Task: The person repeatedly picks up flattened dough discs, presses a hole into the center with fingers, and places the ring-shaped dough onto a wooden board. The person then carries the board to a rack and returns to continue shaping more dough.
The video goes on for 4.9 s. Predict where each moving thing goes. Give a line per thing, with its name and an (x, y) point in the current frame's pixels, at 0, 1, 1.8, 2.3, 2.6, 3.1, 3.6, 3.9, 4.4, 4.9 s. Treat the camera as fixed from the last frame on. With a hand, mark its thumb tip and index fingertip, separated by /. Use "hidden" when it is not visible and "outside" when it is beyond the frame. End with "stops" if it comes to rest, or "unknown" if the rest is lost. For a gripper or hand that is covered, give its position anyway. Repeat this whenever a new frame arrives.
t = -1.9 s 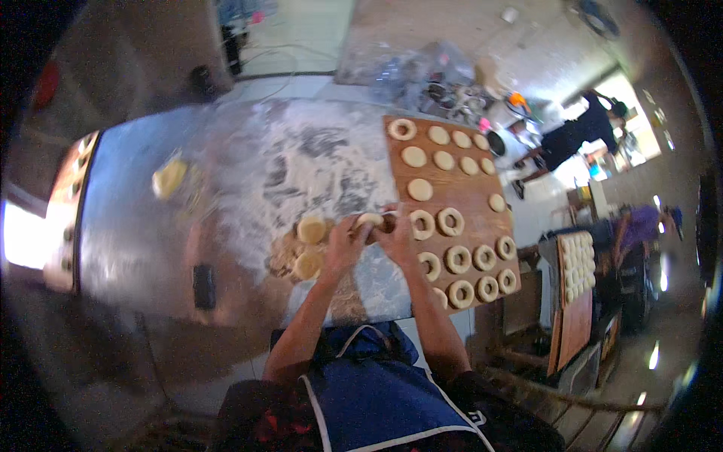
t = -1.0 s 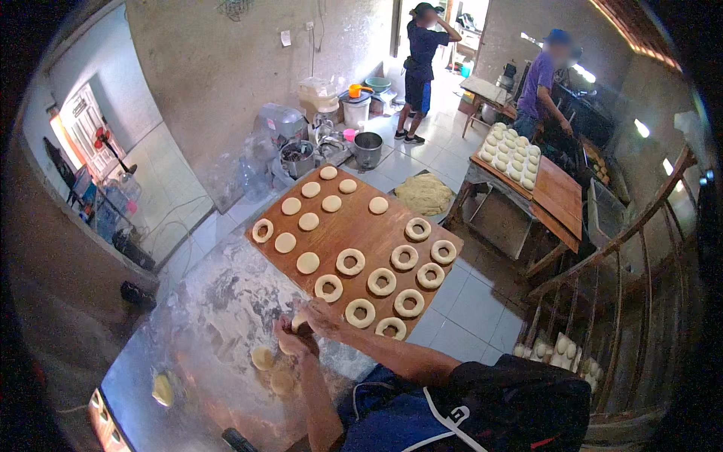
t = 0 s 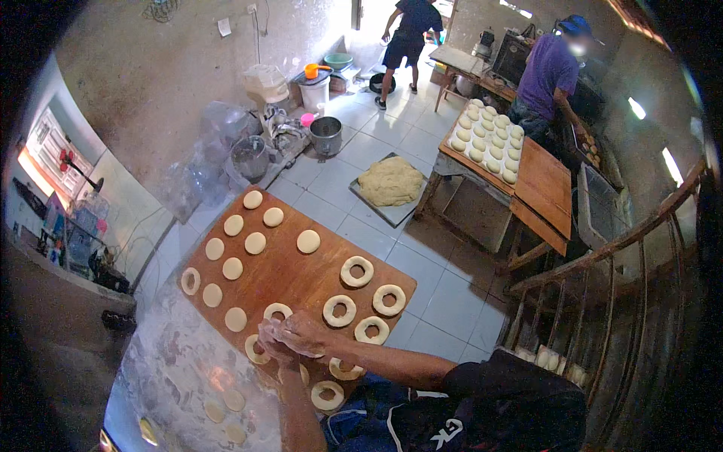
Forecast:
dough piece shaped into a ring: (282, 336) (302, 279) (297, 291) stops
round dough piece: (307, 241) (307, 241) (234, 326) (203, 365) (199, 398) (210, 408) (218, 398) (223, 387) (253, 338) (290, 284)
left hand: (262, 332)/(271, 328) (276, 269)/(283, 280) (266, 373)/(261, 370) (244, 426)/(240, 425) (206, 406)/(206, 402) (211, 402)/(205, 395) (209, 398)/(199, 387) (210, 377)/(224, 379) (234, 334)/(248, 336) (265, 279)/(278, 285)
right hand: (273, 327)/(285, 335) (302, 287)/(309, 273) (277, 290)/(277, 275) (206, 362)/(198, 350) (206, 392)/(202, 381) (220, 404)/(206, 387) (214, 366)/(215, 370) (212, 365)/(232, 375) (254, 314)/(270, 330) (292, 272)/(295, 286)

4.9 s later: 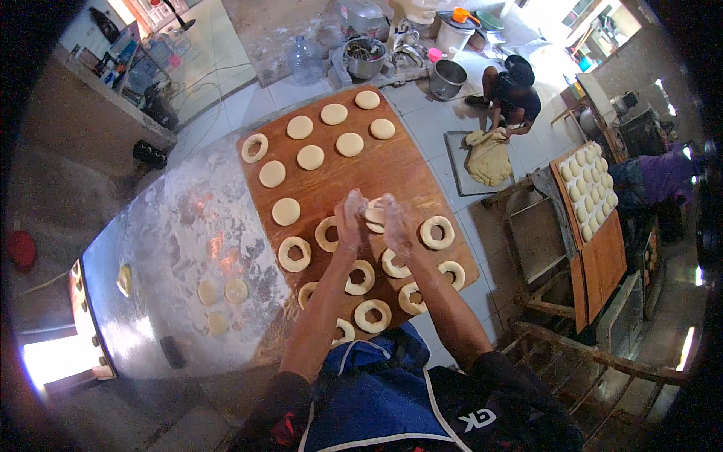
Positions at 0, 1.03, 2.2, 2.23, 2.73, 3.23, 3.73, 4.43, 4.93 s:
round dough piece: (375, 210) (420, 196) stops
round dough piece: (286, 211) (286, 211) (194, 271) stops
round dough piece: (311, 157) (311, 157) (214, 245) (216, 244) (201, 266) (210, 272) (247, 252) (290, 227) (291, 222)
left hand: (346, 188)/(356, 202) (420, 187)/(412, 180) (194, 275)/(180, 274) (194, 278)/(181, 276) (196, 273)/(195, 264) (205, 285)/(195, 266) (215, 247)/(227, 250) (261, 217)/(276, 219) (258, 216)/(274, 211)
right hand: (380, 197)/(371, 212) (432, 200)/(443, 185) (212, 239)/(207, 228) (212, 238)/(208, 228) (206, 269)/(204, 249) (209, 247)/(211, 248) (240, 230)/(253, 232) (289, 205)/(300, 228) (281, 210)/(286, 218)

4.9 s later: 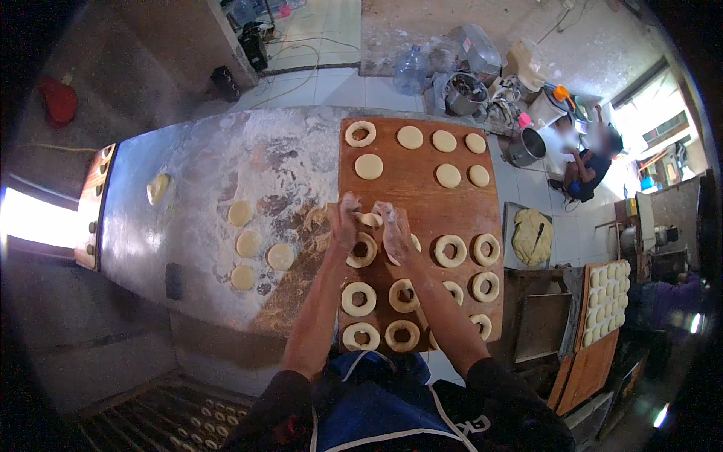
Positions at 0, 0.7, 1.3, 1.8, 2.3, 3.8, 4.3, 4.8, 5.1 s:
round dough piece: (368, 219) (361, 205) stops
round dough piece: (368, 167) (367, 168) (288, 181) (241, 222) (241, 227) (362, 231) (389, 227) (404, 212) (402, 211)
left hand: (336, 197)/(351, 200) (349, 200)/(340, 192) (263, 230)/(258, 225) (254, 220)/(262, 218) (256, 223)/(258, 213) (348, 205)/(360, 212) (365, 202)/(376, 209) (399, 191)/(388, 188) (400, 201)/(395, 189)
right hand: (373, 205)/(370, 214) (367, 170)/(373, 152) (302, 175)/(306, 166) (263, 225)/(269, 212) (258, 228)/(272, 197) (378, 207)/(369, 228) (411, 206)/(392, 221) (426, 210)/(446, 191) (437, 174)/(444, 159)

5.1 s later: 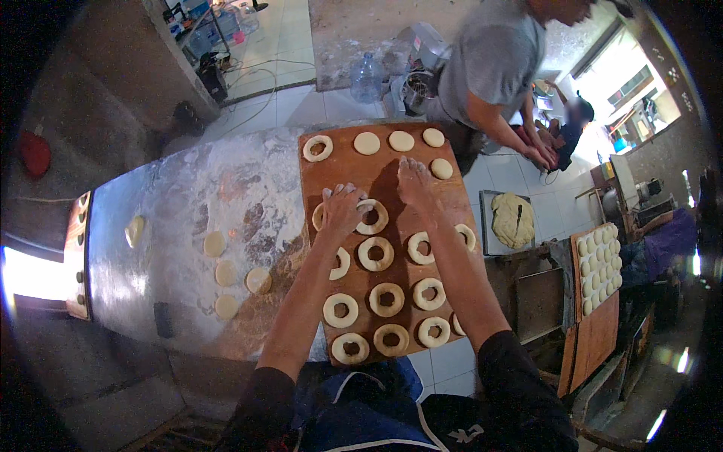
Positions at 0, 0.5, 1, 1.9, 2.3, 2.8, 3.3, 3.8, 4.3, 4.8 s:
round dough piece: (410, 172) (318, 212) (267, 247) (264, 274) (303, 268) (352, 254) (404, 238) (409, 209) stops
round dough piece: (442, 168) (442, 168) (442, 168) (442, 168) (442, 168) (442, 168) (442, 168) (442, 168) (442, 177) (238, 212)
left hand: (367, 207)/(360, 197) (228, 285)/(224, 280) (259, 263)/(257, 258) (252, 264)/(250, 253) (271, 250)/(287, 257) (329, 231)/(340, 240) (387, 217)/(391, 222) (406, 194)/(397, 189) (316, 265)/(312, 259) (223, 305)/(219, 302)
right hand: (400, 175)/(405, 159) (322, 219)/(326, 207) (285, 242)/(287, 229) (273, 246)/(268, 268) (315, 261)/(315, 243) (360, 235)/(361, 255) (421, 219)/(402, 233) (435, 198)/(453, 182) (424, 176)/(428, 168) (246, 205)/(246, 194)

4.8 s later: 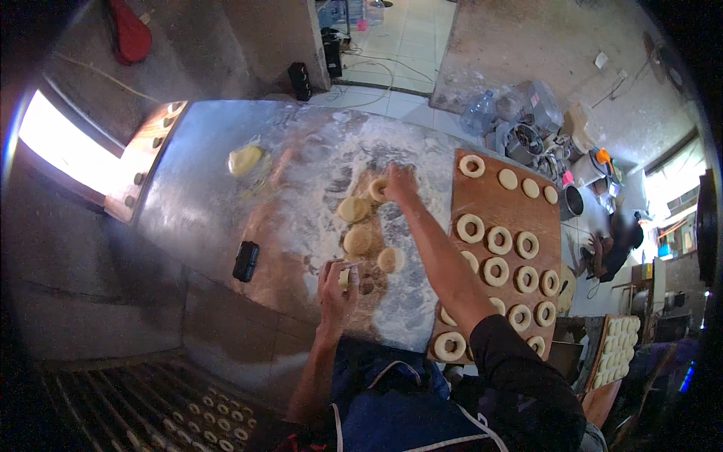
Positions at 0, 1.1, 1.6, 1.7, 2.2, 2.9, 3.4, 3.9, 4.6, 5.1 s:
round dough piece: (380, 189) (372, 241) (408, 245) (418, 245) (460, 245) (531, 251) (546, 249) stops
round dough piece: (550, 194) (550, 194) (550, 194) (550, 194) (550, 194) (550, 194) (550, 194) (548, 194) (384, 225) (369, 246)
left hand: (353, 271)/(348, 266) (364, 244)/(362, 224) (391, 222)/(395, 235) (402, 223)/(404, 237) (445, 221)/(448, 236) (532, 231)/(529, 241) (549, 232)/(543, 230) (518, 250)/(519, 240) (349, 285)/(348, 278) (366, 250)/(363, 242)
right hand: (383, 186)/(388, 176) (391, 226)/(382, 229) (422, 229)/(415, 235) (424, 235)/(424, 237) (475, 234)/(465, 252) (543, 248)/(524, 251) (553, 261)/(560, 258) (543, 192)/(550, 188) (390, 230)/(397, 219) (381, 249)/(388, 237)

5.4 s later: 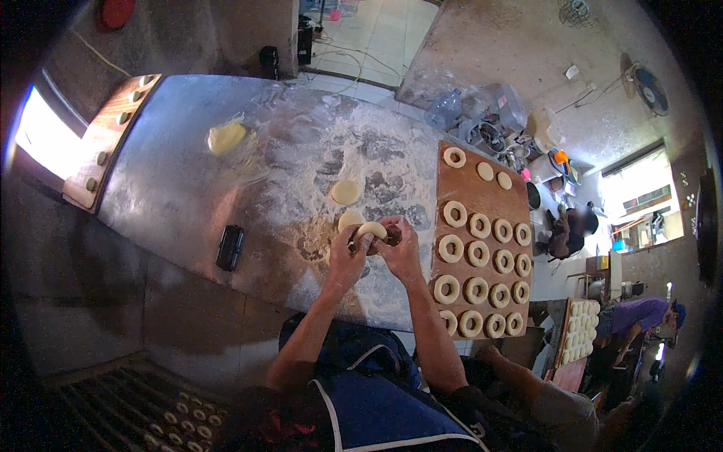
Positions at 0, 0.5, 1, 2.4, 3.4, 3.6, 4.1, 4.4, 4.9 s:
round dough piece: (371, 233) (383, 236) (416, 244) (460, 177) (456, 185) stops
round dough piece: (485, 171) (485, 171) (485, 171) (485, 171) (417, 173) (358, 175) (355, 209) (358, 219) (377, 232)
left hand: (367, 237)/(363, 225) (373, 239)/(367, 219) (396, 218)/(401, 224) (436, 162)/(433, 170) (360, 251)/(355, 246) (345, 241)/(341, 235) (355, 211)/(350, 206) (360, 221)/(357, 212) (358, 218)/(357, 213)
right hand: (373, 237)/(381, 223) (402, 222)/(390, 220) (418, 227)/(412, 237) (466, 186)/(469, 181) (414, 175)/(414, 165) (360, 172)/(365, 162) (365, 215)/(368, 205) (362, 228)/(367, 208) (402, 209)/(376, 219)

